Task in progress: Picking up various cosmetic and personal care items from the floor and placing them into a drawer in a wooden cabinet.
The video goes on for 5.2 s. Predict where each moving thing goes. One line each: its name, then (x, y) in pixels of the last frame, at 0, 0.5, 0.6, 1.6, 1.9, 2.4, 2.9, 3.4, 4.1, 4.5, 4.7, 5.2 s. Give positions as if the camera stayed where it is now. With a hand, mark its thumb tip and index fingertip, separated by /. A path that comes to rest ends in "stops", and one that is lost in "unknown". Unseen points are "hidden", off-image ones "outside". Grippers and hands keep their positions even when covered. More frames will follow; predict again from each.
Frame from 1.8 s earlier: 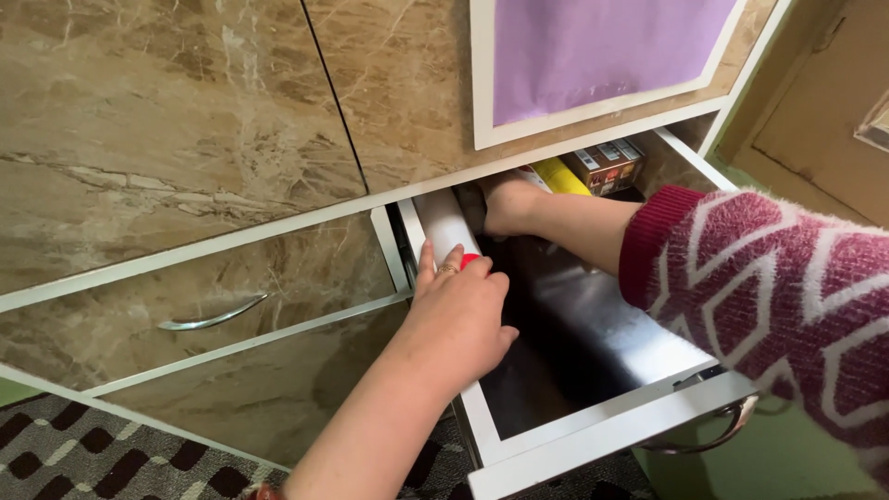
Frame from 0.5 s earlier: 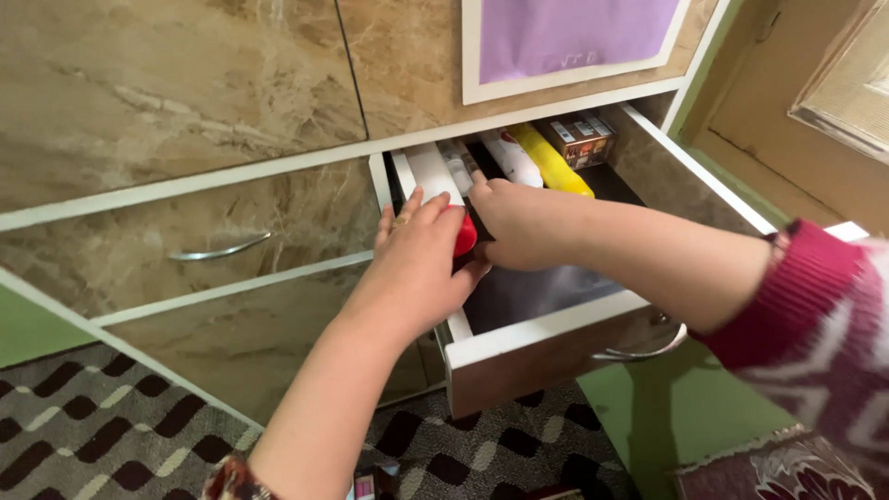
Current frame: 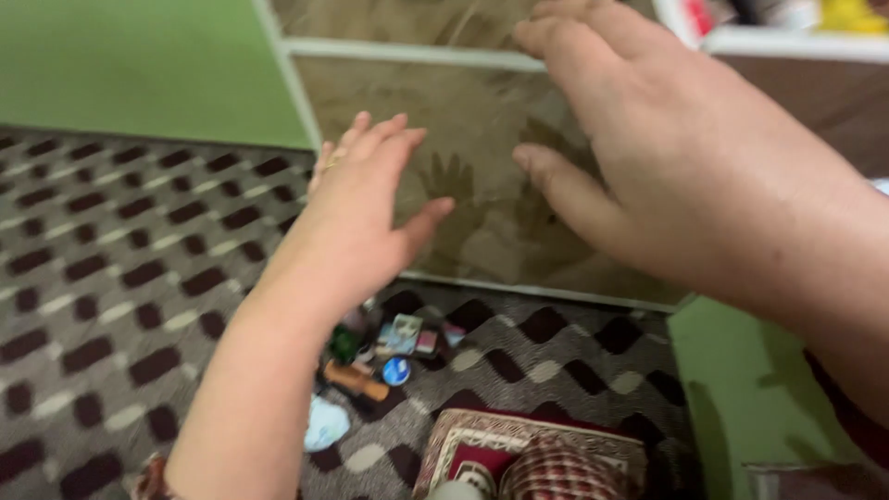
clear spray bottle with white nozzle: hidden (351, 318) (351, 318) (361, 302) (348, 278) (346, 293) (410, 331) (462, 358) (598, 107) outside outside outside
left hand: (452, 209)/(425, 127) (303, 401)/(279, 363) (316, 410)/(294, 381) (386, 399)/(368, 387) (355, 311)/(327, 289) (370, 322)/(360, 292) (443, 361)/(449, 311) (540, 394)/(500, 381) (782, 216)/(706, 114) outside (798, 7)/outside (748, 64)/(735, 19)
right hand: (528, 156)/(523, 31) (425, 338)/(413, 291) (422, 339)/(410, 305) (373, 296)/(362, 292) (354, 272)/(346, 266) (335, 276)/(338, 272) (405, 307)/(376, 273) (485, 309)/(376, 284) outside/(654, 65) outside outside (819, 17)/(785, 21)

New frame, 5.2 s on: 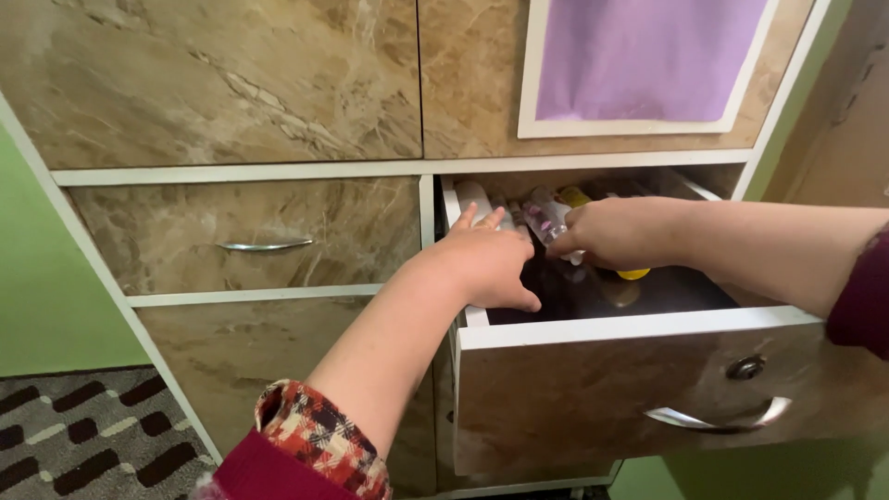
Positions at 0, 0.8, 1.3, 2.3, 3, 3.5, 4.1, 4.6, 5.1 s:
clear spray bottle with white nozzle: (553, 233) (544, 228) (549, 233) (540, 241) (557, 236) (551, 243) (543, 226) (536, 218) (536, 218)
slim rose-gold makeup stick: (520, 222) (520, 222) (520, 222) hidden hidden (528, 255) (528, 295) (529, 259) (530, 234)
left hand: (540, 306)/(525, 264) (538, 310)/(525, 275) (540, 313)/(530, 275) (544, 246)/(538, 222) (530, 319)/(527, 236) (554, 316)/(552, 307) (566, 338)/(535, 345) (517, 308)/(503, 299) (494, 303)/(494, 255)
right hand: (584, 257)/(564, 258) (548, 265)/(552, 234) (554, 272)/(549, 233) (547, 272)/(530, 230) (572, 281)/(545, 214) (568, 292)/(537, 216) (554, 273)/(516, 215) (543, 278)/(537, 276) (547, 281)/(534, 282)

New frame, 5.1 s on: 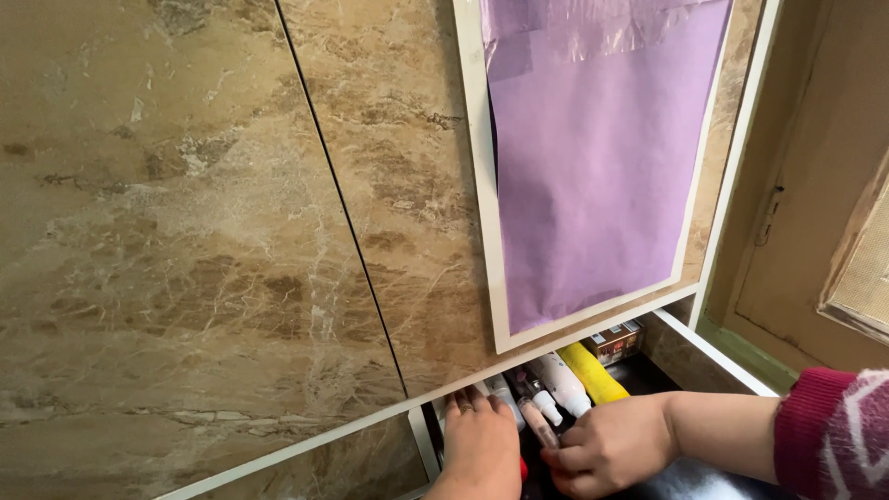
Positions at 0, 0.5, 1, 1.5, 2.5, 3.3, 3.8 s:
slim rose-gold makeup stick: (545, 437) (562, 444) (549, 454) (500, 489) hidden hidden hidden
left hand: (511, 462)/(495, 403) (508, 471)/(514, 385) (521, 475)/(511, 401) (486, 449)/(491, 379) (488, 463)/(489, 420) (465, 499)/(471, 445) outside
right hand: (573, 482)/(559, 477) outside/(574, 494) outside/(565, 499) outside/(482, 493) outside outside outside

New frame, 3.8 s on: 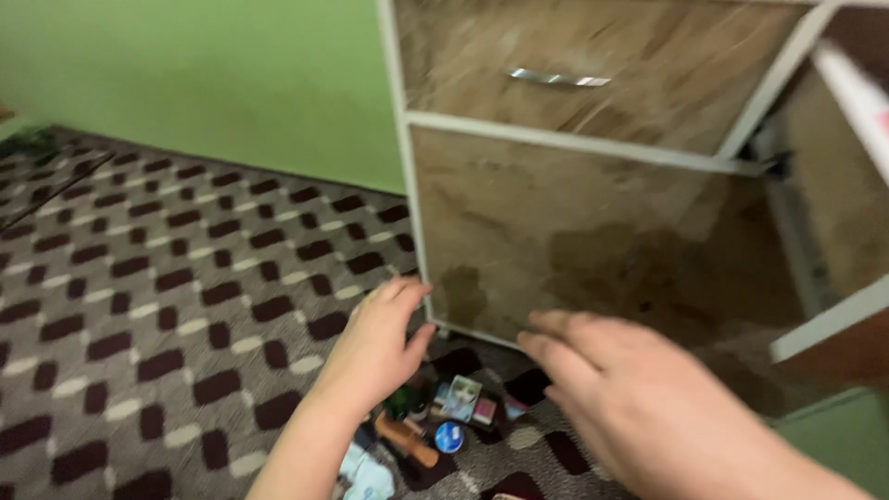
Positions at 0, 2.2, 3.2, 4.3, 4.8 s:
black tin with pink lipstick print: hidden (338, 367) outside outside outside
left hand: (431, 326)/(430, 287) (319, 419)/(306, 409) outside outside outside
right hand: (549, 381)/(522, 338) (392, 417)/(377, 366) outside outside outside

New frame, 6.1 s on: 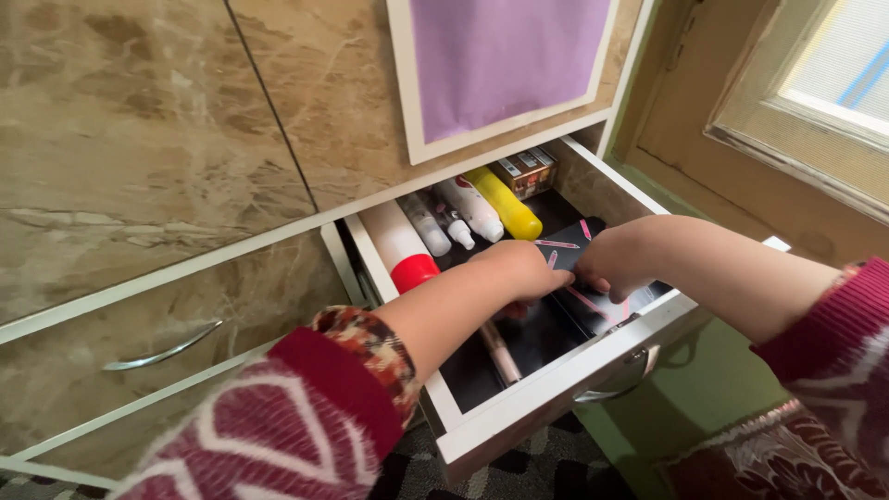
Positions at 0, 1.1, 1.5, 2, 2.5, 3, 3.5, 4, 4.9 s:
left hand: (569, 272)/(529, 284) outside outside outside outside outside outside outside outside
right hand: (615, 301)/(608, 291) outside outside outside outside outside outside outside outside

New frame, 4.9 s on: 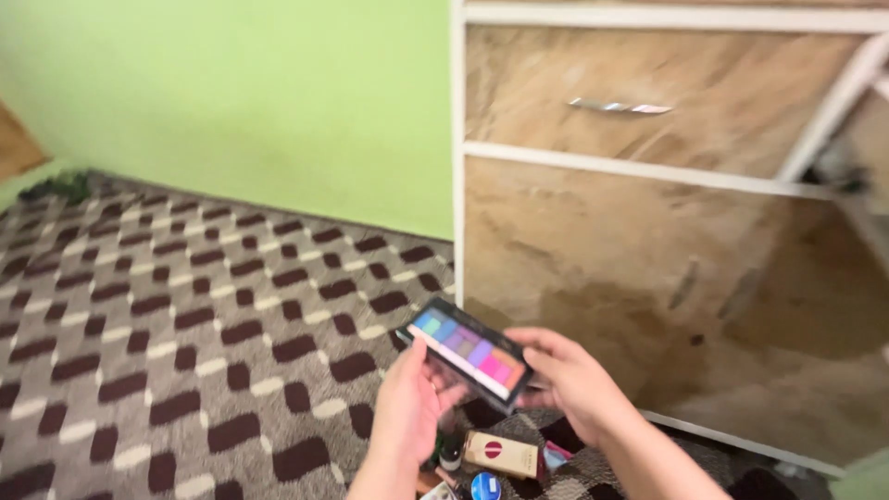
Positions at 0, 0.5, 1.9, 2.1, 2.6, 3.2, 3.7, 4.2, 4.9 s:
black palette of colourful eyeshadows: (467, 353) (716, 142) outside outside outside outside outside outside outside
left hand: (424, 339)/(449, 338) (589, 113)/(625, 135) outside outside outside outside outside outside outside
right hand: (525, 352)/(504, 339) (810, 142)/(771, 127) outside outside outside outside outside outside outside

